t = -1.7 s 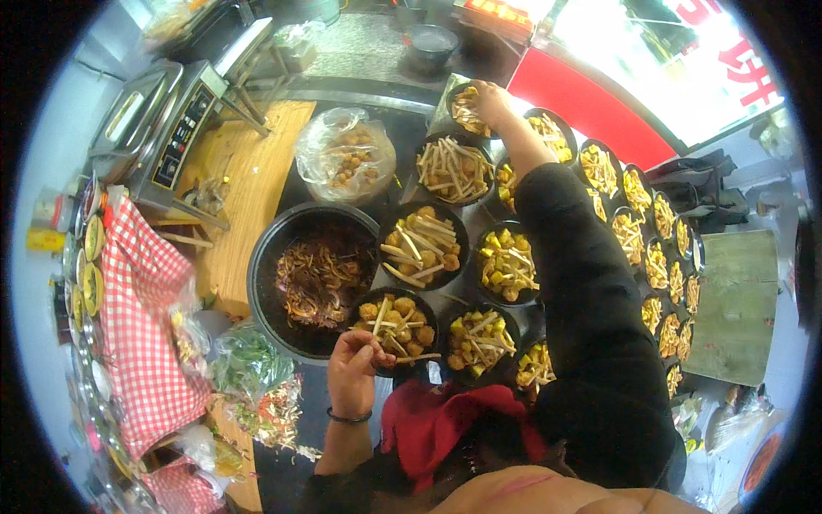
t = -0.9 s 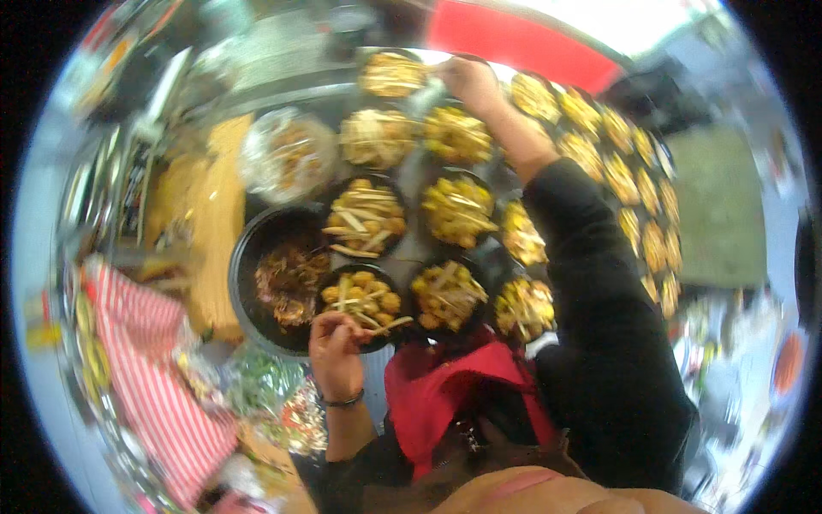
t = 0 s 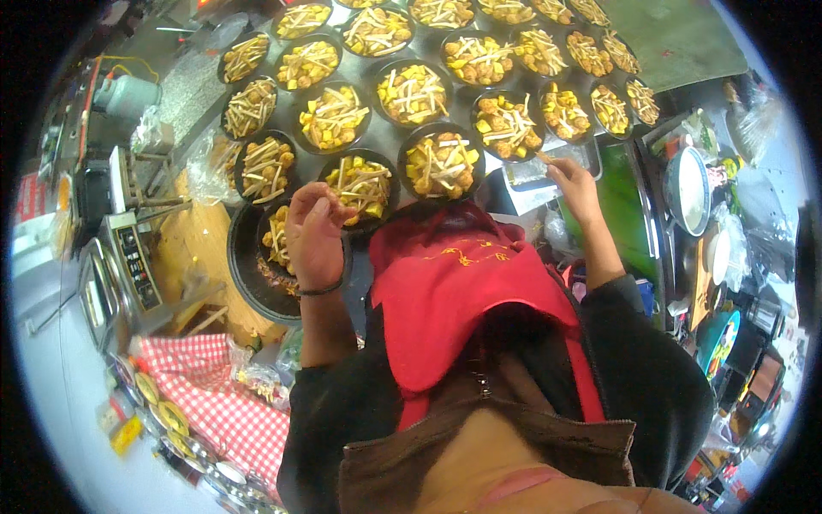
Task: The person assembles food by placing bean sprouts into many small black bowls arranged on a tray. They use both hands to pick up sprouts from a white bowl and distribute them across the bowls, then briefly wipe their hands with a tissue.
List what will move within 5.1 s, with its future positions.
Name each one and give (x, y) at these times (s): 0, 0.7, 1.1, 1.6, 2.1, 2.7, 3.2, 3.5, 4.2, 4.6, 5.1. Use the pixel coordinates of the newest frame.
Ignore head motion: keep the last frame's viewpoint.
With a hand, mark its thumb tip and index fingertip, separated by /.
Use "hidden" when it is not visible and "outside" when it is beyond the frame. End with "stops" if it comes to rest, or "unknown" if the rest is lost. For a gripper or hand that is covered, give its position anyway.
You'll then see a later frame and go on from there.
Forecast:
white paper tissue: hidden hidden hidden hidden hidden hidden hidden (667, 304) (662, 268) (658, 248) (653, 246)
left hand: (321, 202)/(323, 188) (322, 240)/(318, 227) (348, 222)/(347, 210) (531, 185)/(535, 173) (595, 206)/(597, 195) (573, 209)/(577, 200) (622, 210)/(625, 203) (656, 230)/(659, 222) (669, 257)/(664, 249) (660, 240)/(660, 239) (655, 238)/(654, 235)
right hand: (550, 168)/(550, 164) (421, 84)/(417, 75) (446, 120)/(446, 121) (664, 158)/(636, 134) (670, 192)/(663, 186) (636, 233)/(629, 228) (660, 289)/(660, 285) (667, 307)/(671, 312) (667, 265)/(665, 262) (703, 302)/(709, 311) (697, 298)/(699, 299)

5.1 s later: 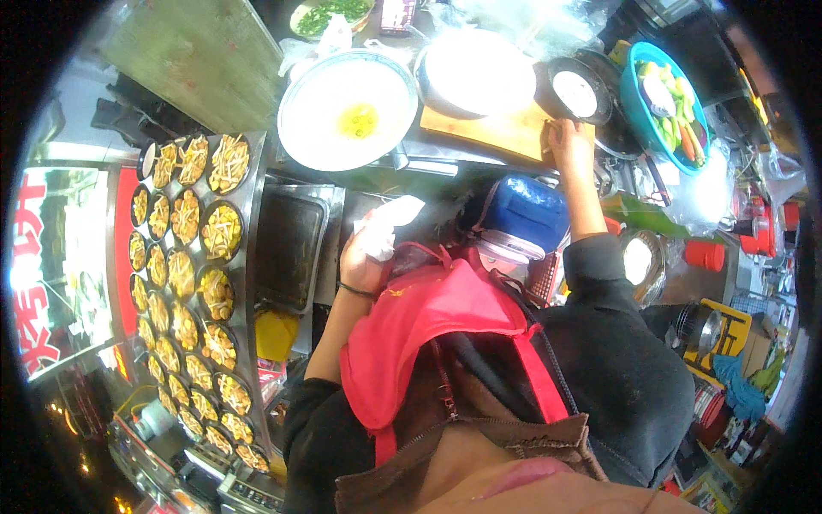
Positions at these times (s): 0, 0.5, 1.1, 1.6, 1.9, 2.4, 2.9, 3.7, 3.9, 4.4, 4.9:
white paper tissue: (388, 224) (385, 229) (390, 229) (386, 233) (375, 233) (278, 296) (247, 338) (210, 323) (195, 310) (197, 288) (188, 288)
small bunch of pale food strips: (548, 135) (552, 130) (543, 136) (541, 143) (541, 140) (365, 171) (178, 214) hidden hidden hidden hidden
left hand: (371, 223)/(377, 211) (367, 228)/(373, 216) (372, 230)/(380, 217) (369, 231)/(376, 220) (359, 236)/(365, 226) (265, 306)/(271, 288) (239, 346)/(240, 330) (204, 334)/(202, 305) (179, 332)/(171, 306) (184, 312)/(183, 294) (174, 297)/(169, 289)
right hand: (554, 130)/(559, 124) (561, 127)/(561, 116) (544, 152)/(540, 137) (545, 154)/(545, 148) (537, 134)/(535, 132) (354, 166)/(364, 168) (176, 219)/(180, 204) (227, 345)/(212, 330) (207, 308)/(203, 307) (209, 270)/(192, 276) (209, 297)/(189, 291)

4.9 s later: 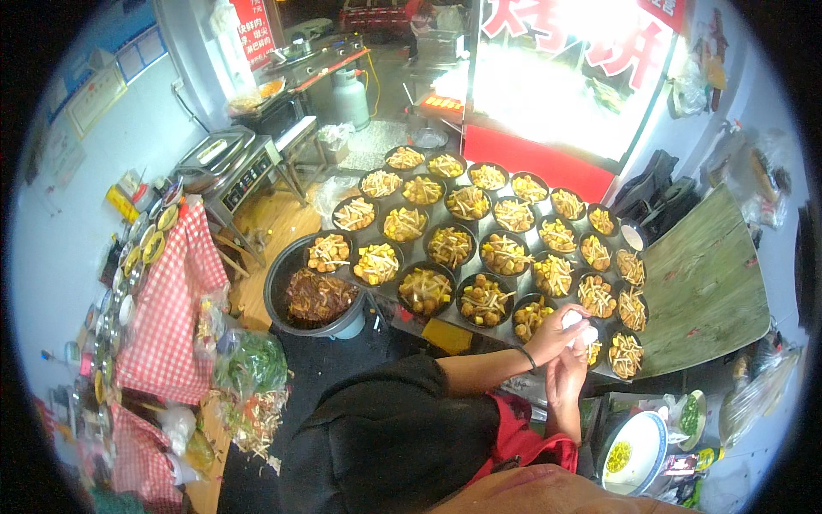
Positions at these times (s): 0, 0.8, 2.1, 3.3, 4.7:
white paper tissue: (579, 333) (590, 362) (590, 427) outside outside
left hand: (583, 321)/(587, 313) (593, 378)/(611, 360) (578, 443)/(599, 428) (573, 474)/(584, 473) (567, 466)/(576, 466)
right hand: (560, 346)/(570, 324) (622, 368)/(598, 343) (588, 421)/(579, 413) outside outside

